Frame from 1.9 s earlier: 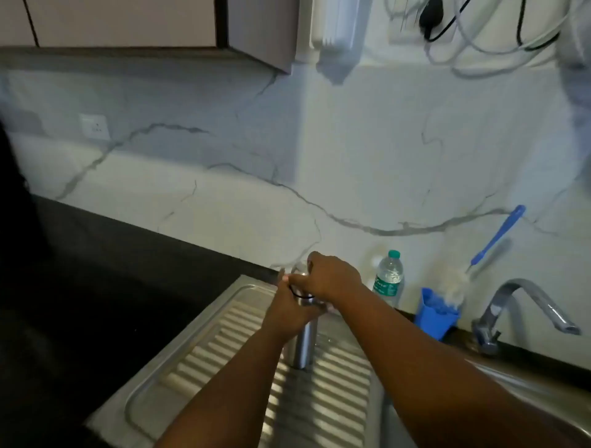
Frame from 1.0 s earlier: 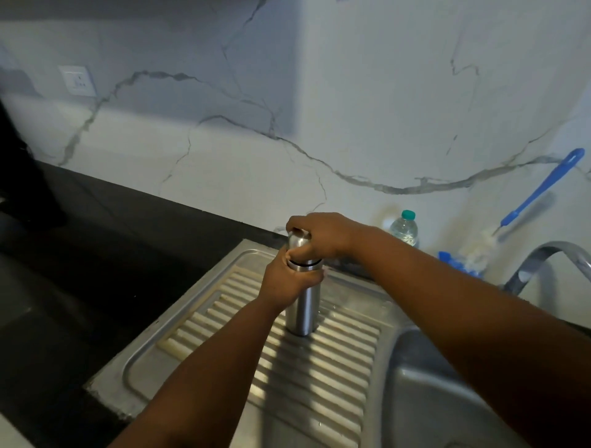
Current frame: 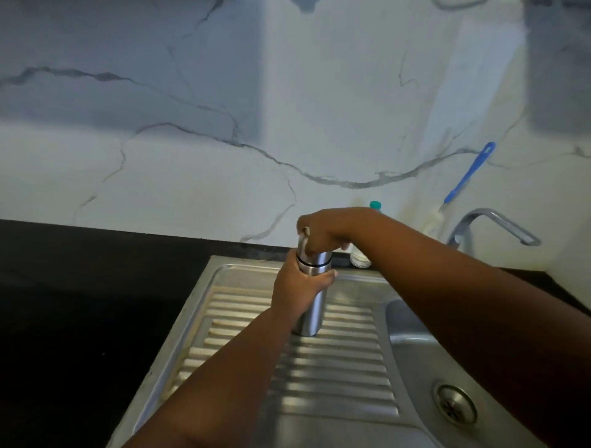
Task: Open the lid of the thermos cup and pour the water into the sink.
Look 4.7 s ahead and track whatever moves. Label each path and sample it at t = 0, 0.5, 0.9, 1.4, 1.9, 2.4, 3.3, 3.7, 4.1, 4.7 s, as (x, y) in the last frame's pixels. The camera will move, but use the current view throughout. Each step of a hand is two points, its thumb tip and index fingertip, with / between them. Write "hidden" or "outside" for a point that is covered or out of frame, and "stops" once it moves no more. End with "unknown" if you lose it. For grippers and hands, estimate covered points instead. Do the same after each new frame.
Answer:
steel thermos cup lid: (314, 249) (314, 247) (315, 241) (357, 291) outside (379, 441) stops
right hand: (306, 250)/(304, 237) (294, 253)/(298, 216) (309, 249)/(302, 224) (360, 300)/(350, 275) outside/(357, 413) (323, 243)/(337, 235) (296, 243)/(317, 240) (297, 241)/(318, 238) (293, 238)/(314, 229) (296, 233)/(314, 234)

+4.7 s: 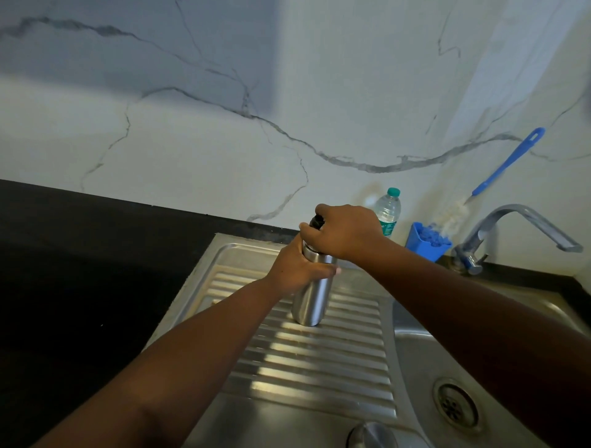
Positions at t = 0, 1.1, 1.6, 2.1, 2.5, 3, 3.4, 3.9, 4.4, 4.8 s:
steel thermos body: (314, 287) (313, 284) (314, 285) (313, 284) (313, 284) (312, 285) (313, 277) (314, 273) (315, 273) (318, 277)
black thermos stopper: (317, 224) (320, 227) (320, 229) (319, 226) (319, 226) (319, 226) (339, 209) (297, 432) (293, 429) (293, 429)
right hand: (302, 219)/(323, 221) (325, 240)/(309, 226) (318, 237)/(313, 223) (302, 226)/(326, 216) (301, 233)/(319, 210) (305, 237)/(319, 208) (339, 227)/(332, 190) outside/(284, 405) (279, 424)/(290, 369) (422, 358)/(422, 327)

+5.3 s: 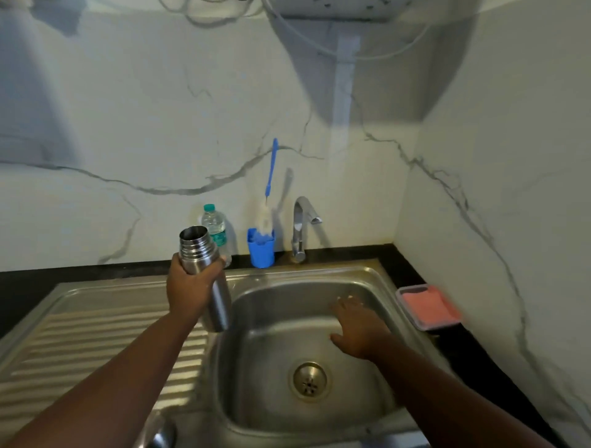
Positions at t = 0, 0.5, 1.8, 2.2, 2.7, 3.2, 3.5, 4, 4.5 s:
steel thermos body: (207, 280) (283, 313) (286, 322) (295, 329) (298, 336) (299, 340) stops
left hand: (225, 260)/(200, 253) (304, 296)/(282, 281) (306, 337)/(295, 305) (313, 349)/(303, 317) (314, 356)/(305, 324) (314, 361)/(306, 328) (314, 363)/(306, 329) stops
right hand: (327, 331)/(328, 297) (372, 351)/(385, 351) (376, 346)/(379, 313) stops

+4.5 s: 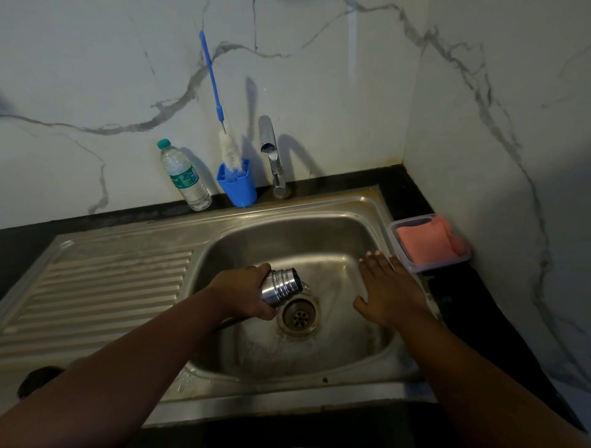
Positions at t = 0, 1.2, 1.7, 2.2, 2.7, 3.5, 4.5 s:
steel thermos body: (262, 291) (265, 292) (265, 291) (265, 291) (266, 292) (270, 294) (274, 300)
left hand: (276, 313)/(270, 277) (277, 313)/(272, 277) (277, 313)/(271, 276) (276, 312)/(270, 277) (277, 315)/(272, 279) (282, 315)/(276, 278) (286, 322)/(281, 285)

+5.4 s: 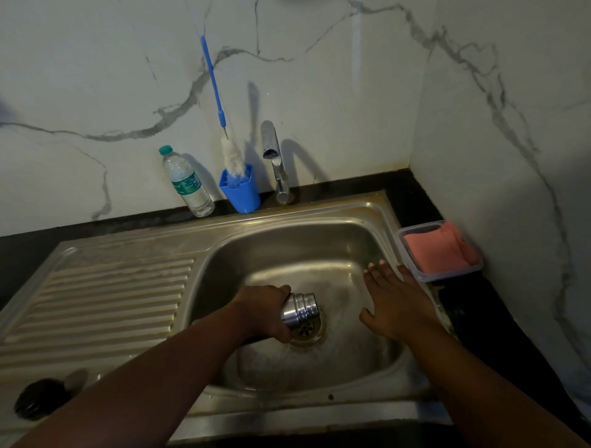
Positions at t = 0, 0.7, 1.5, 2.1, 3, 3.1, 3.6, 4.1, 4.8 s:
steel thermos body: (278, 313) (273, 313) (267, 315) (261, 315) (258, 315) (259, 315) (258, 311) (254, 309) (243, 303)
left hand: (290, 334)/(286, 296) (287, 333)/(285, 295) (284, 337)/(283, 298) (283, 336)/(283, 295) (285, 334)/(285, 292) (286, 335)/(286, 295) (290, 334)/(289, 297) (285, 332)/(288, 297) (274, 323)/(282, 286)

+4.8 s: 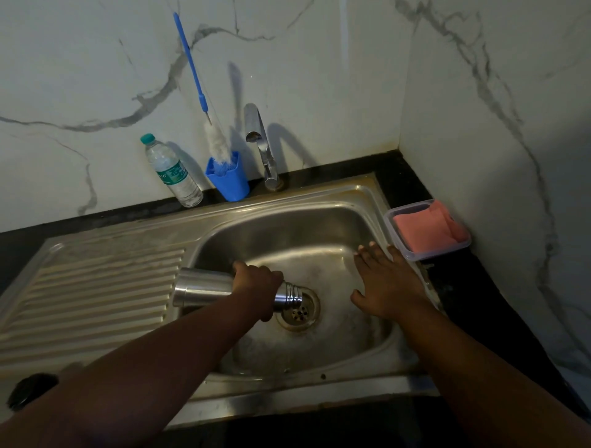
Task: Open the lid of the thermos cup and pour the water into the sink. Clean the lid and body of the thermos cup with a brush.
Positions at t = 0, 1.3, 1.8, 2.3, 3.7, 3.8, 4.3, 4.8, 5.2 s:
steel thermos body: (235, 291) (234, 252) (170, 237) outside outside stops
right hand: (351, 288)/(355, 248) (212, 257)/(234, 215) (116, 236)/(143, 204) outside outside outside outside (26, 315)/(106, 236) (205, 290)/(247, 224)

